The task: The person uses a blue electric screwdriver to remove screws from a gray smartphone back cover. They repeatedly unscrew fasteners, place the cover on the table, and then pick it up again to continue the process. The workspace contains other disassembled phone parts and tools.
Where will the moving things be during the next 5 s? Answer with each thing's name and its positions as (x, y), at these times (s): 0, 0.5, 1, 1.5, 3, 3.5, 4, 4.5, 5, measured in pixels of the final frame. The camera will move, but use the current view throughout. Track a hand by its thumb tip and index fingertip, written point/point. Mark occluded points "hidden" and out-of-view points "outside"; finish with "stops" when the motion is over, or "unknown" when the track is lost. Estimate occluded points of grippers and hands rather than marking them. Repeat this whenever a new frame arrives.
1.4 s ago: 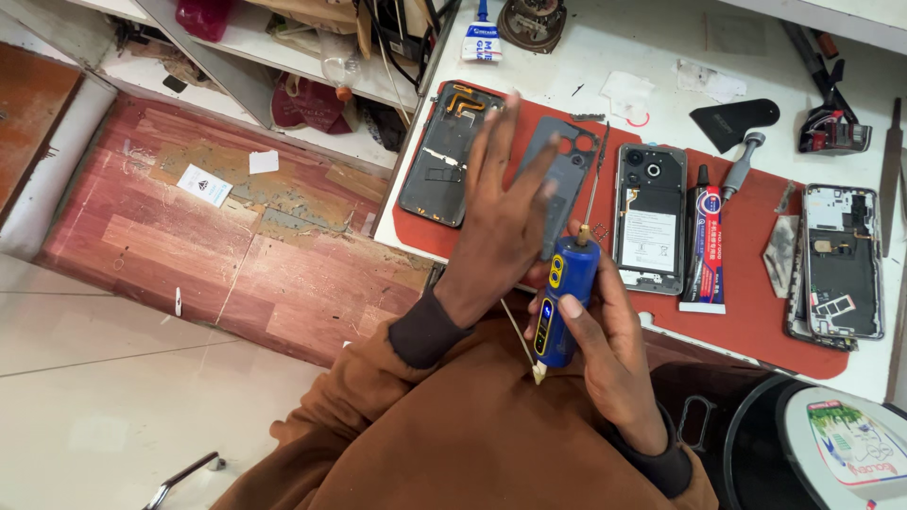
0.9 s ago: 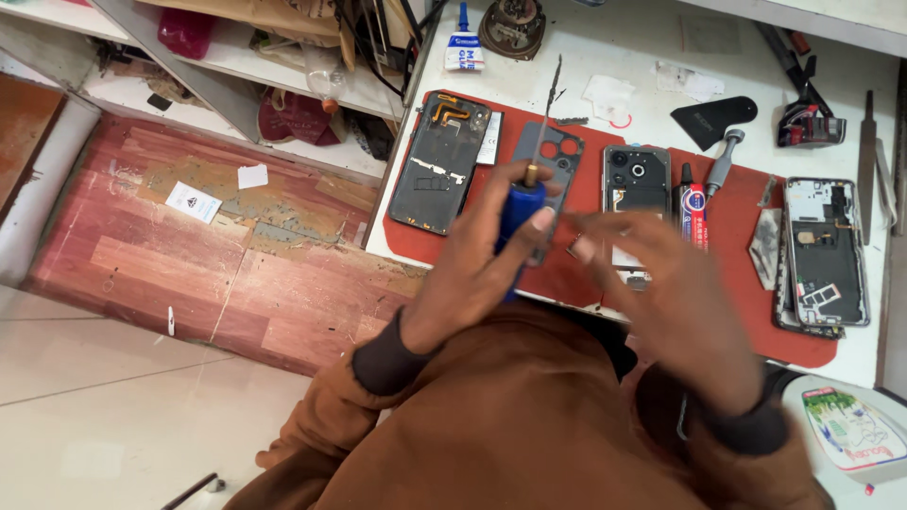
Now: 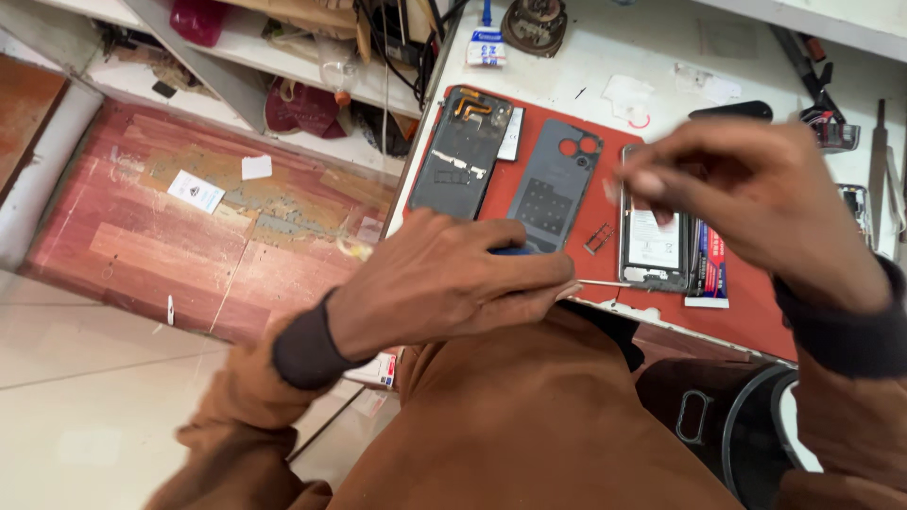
blue electric screwdriver: (496, 258) (468, 251) (466, 250) (485, 262) (485, 255) stops
small thin metal blade: (614, 187) (586, 340) (570, 332) (590, 313) (622, 333) (616, 336) (599, 334) (597, 329) (606, 334)
left hand: (545, 298)/(549, 274) (518, 326)/(521, 292) (520, 317)/(530, 295) (535, 303)/(541, 289) (526, 295)/(528, 278) stops
right hand: (642, 183)/(631, 170) (624, 333)/(604, 322) (607, 333)/(594, 311) (633, 320)/(618, 299) (662, 346)/(638, 328) (656, 337)/(638, 319) (636, 336)/(623, 315) (632, 333)/(623, 314) (644, 341)/(631, 315)

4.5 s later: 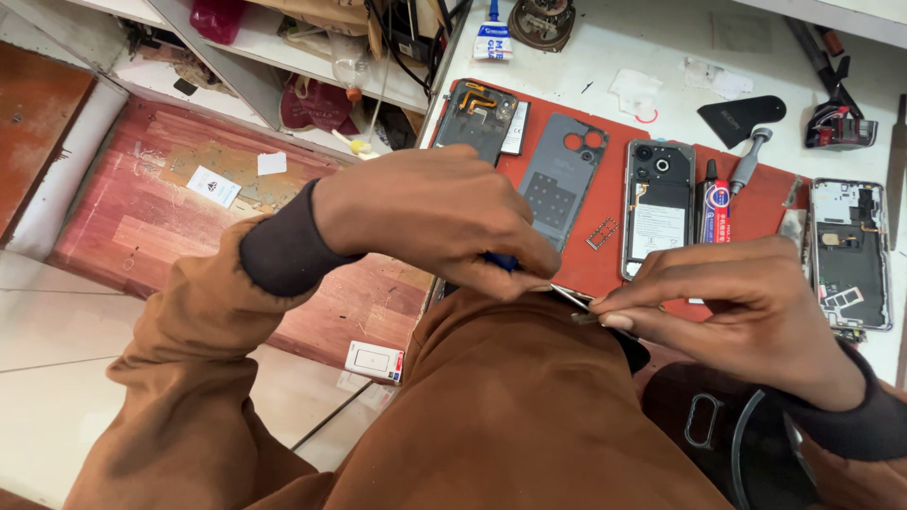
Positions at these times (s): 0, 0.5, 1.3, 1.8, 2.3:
blue electric screwdriver: (475, 244) (477, 241) (461, 230) (450, 225) (446, 229)
small thin metal blade: (587, 317) (595, 321) (663, 315) (662, 303) (648, 295)
left hand: (513, 283)/(519, 267) (515, 280)/(523, 267) (499, 262)/(501, 249) (490, 261)/(502, 247) (488, 265)/(495, 252)
right hand: (624, 323)/(615, 303) (636, 330)/(623, 304) (701, 315)/(675, 297) (699, 308)/(681, 283) (684, 296)/(674, 273)

